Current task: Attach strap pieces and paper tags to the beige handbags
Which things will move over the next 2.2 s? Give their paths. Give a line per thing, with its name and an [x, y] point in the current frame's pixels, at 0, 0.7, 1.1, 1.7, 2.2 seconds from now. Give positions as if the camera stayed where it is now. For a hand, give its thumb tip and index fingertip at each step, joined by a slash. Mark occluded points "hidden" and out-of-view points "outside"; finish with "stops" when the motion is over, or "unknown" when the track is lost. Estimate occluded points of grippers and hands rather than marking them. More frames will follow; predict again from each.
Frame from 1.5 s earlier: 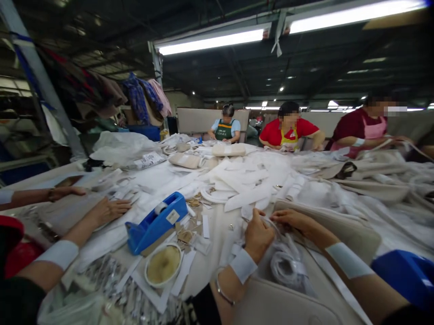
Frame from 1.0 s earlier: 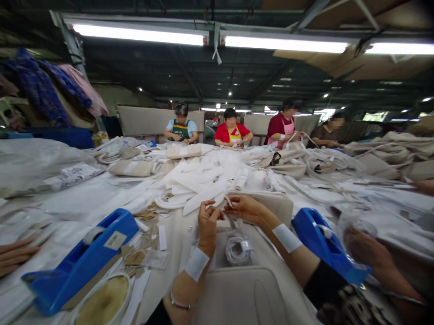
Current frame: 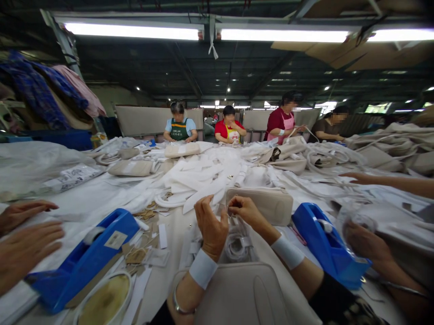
thin beige strap: [229, 217] [229, 216] [237, 217] [230, 207] [234, 217]
left hand: [225, 209]/[220, 203] [222, 216]/[228, 210] [231, 221]/[237, 219] [228, 214]/[232, 212] [227, 216]/[233, 213]
right hand: [229, 210]/[230, 210] [241, 219]/[236, 219] [241, 210]/[236, 214] [226, 184]/[224, 188] [233, 188]/[228, 187]

